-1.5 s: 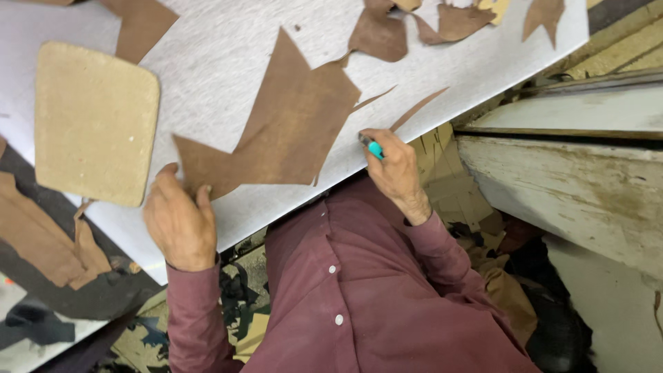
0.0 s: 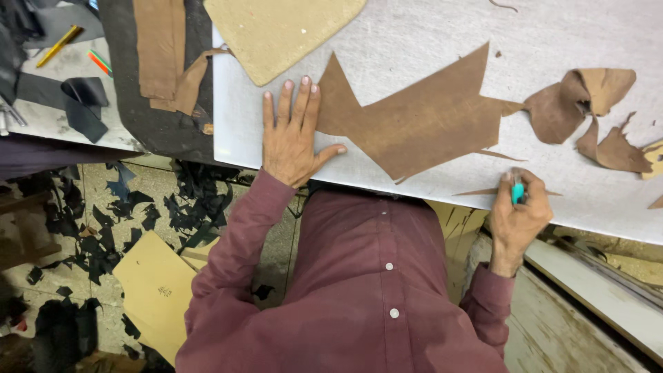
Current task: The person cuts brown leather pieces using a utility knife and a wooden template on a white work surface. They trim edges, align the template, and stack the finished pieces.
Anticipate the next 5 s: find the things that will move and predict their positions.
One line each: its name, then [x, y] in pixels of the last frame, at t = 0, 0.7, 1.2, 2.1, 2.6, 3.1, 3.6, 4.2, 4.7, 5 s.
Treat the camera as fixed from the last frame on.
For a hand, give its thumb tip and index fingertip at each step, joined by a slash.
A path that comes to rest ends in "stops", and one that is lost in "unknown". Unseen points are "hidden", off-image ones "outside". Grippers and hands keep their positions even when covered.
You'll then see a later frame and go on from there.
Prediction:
teal utility knife: [517, 191] [438, 203] [425, 197] [459, 199] [463, 210] [421, 214] [392, 202] [524, 236] [455, 209] [482, 152]
large beige rounded slab: [282, 21] [304, 2] outside [362, 23] stops
small beige template with hole: hidden hidden hidden hidden hidden [221, 8] [341, 180] [371, 163] [400, 169] [426, 121]
small rounded brown leather piece: hidden hidden hidden hidden hidden [241, 5] [344, 180] [488, 194] [569, 147] [569, 147]
left hand: [345, 149]/[311, 87] [296, 59]/outside outside outside unknown
right hand: [511, 178]/[518, 177] [431, 183]/[439, 181] [421, 177]/[427, 179] [441, 179]/[445, 181] [452, 185]/[457, 189] [410, 190]/[415, 182] [370, 192]/[370, 181] [513, 213]/[508, 204] [439, 191]/[444, 179] [459, 138]/[469, 122]

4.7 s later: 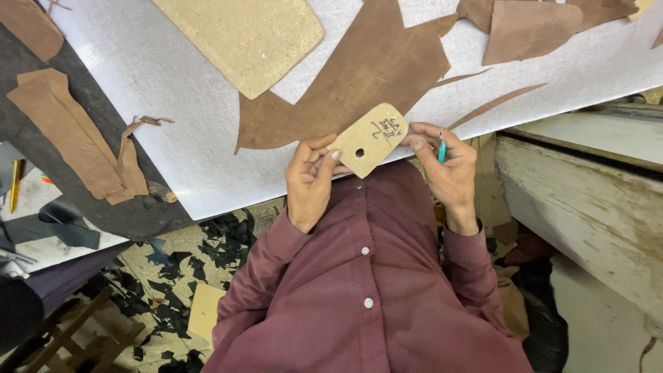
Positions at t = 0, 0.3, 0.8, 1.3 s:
teal utility knife: [441, 150] [441, 81] [387, 118] [383, 115]
small beige template with hole: [369, 139] [369, 80] [363, 55] [363, 52]
left hand: [335, 154]/[335, 139] [332, 105]/[331, 89] [335, 90]/[332, 72] [333, 83]/[332, 68]
right hand: [418, 141]/[417, 125] [411, 79]/[413, 57] [392, 118]/[382, 83] [389, 115]/[381, 78]

